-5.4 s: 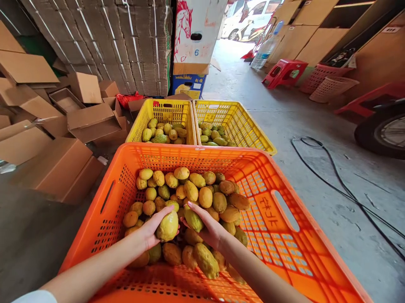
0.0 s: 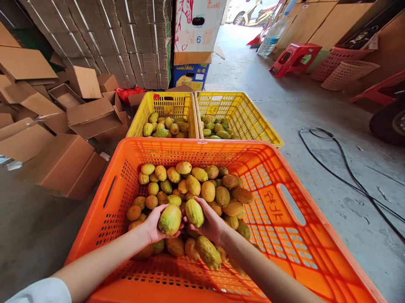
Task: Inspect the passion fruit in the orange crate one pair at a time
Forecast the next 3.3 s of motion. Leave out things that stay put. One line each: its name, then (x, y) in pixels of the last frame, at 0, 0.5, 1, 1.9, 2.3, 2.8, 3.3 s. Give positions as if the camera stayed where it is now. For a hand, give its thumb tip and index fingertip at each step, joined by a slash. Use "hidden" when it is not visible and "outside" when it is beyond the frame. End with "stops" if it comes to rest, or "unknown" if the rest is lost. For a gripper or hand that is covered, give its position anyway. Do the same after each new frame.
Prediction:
left hand: (169, 204)/(179, 211) (173, 199)/(179, 208) (168, 201)/(173, 207) (172, 203)/(172, 205) (170, 202)/(173, 207) (170, 204)/(178, 211) (172, 205)/(173, 209)
right hand: (192, 197)/(184, 205) (186, 203)/(187, 204) (191, 199)/(190, 202) (186, 206)/(188, 205) (191, 202)/(191, 207) (193, 197)/(190, 204) (194, 199)/(189, 209)

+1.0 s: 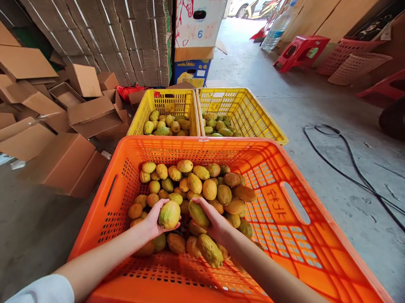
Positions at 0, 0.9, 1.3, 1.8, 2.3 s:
right hand: (192, 198)/(191, 201) (188, 205)/(189, 203) (192, 200)/(192, 205) (194, 196)/(191, 203) (195, 197)/(190, 208)

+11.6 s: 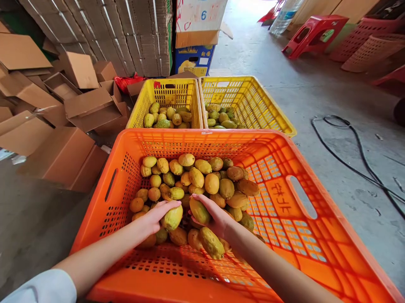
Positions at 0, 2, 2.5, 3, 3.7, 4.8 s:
left hand: (180, 202)/(179, 203) (175, 194)/(180, 206) (172, 197)/(173, 201) (169, 198)/(174, 204) (183, 203)/(181, 208) (178, 199)/(179, 205)

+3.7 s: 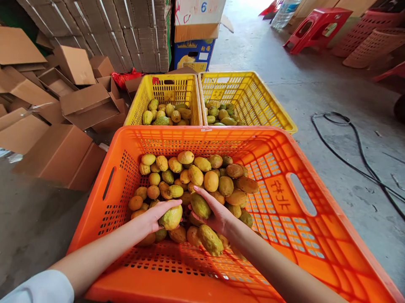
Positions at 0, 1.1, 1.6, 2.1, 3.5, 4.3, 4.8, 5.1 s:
yellow bumpy passion fruit: (171, 216) (171, 215) (169, 217) (173, 216) (185, 102) stops
green oval passion fruit: (201, 205) (201, 203) (209, 196) (248, 116) hidden hidden hidden hidden
pale yellow passion fruit: hidden hidden hidden hidden hidden hidden (145, 179) (156, 192)
mottled yellow-green passion fruit: hidden hidden hidden hidden hidden hidden (166, 176) (194, 186)
left hand: (181, 201)/(180, 206) (177, 197)/(178, 203) (174, 199)/(174, 204) (173, 198)/(172, 204) (154, 205)/(162, 193) (158, 192)/(162, 191) (149, 186)/(146, 174) (159, 182)/(157, 180)
right hand: (193, 189)/(193, 190) (198, 190)/(192, 194) (212, 186)/(205, 185) (262, 122)/(243, 115) (171, 177)/(169, 176) (159, 173)/(156, 160) (155, 180)/(159, 168) (194, 181)/(191, 170)

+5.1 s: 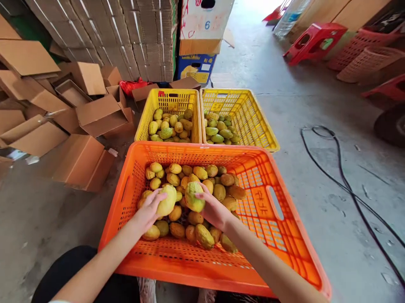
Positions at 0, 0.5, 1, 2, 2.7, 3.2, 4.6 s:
pale yellow passion fruit: (166, 200) (175, 224) (179, 222) (178, 227) (179, 231) (180, 231) (177, 229)
mottled yellow-green passion fruit: (195, 196) (212, 225) (209, 228) (205, 232) (202, 230) hidden (203, 233)
left hand: (169, 192)/(166, 190) (181, 212)/(178, 212) (183, 213)/(183, 213) (175, 211)/(184, 216) (184, 218)/(182, 217) (181, 215)/(185, 221) (182, 216)/(182, 218)
right hand: (195, 193)/(192, 182) (213, 213)/(206, 208) (206, 217)/(202, 214) (201, 221)/(197, 218) (198, 220)/(197, 215) unknown

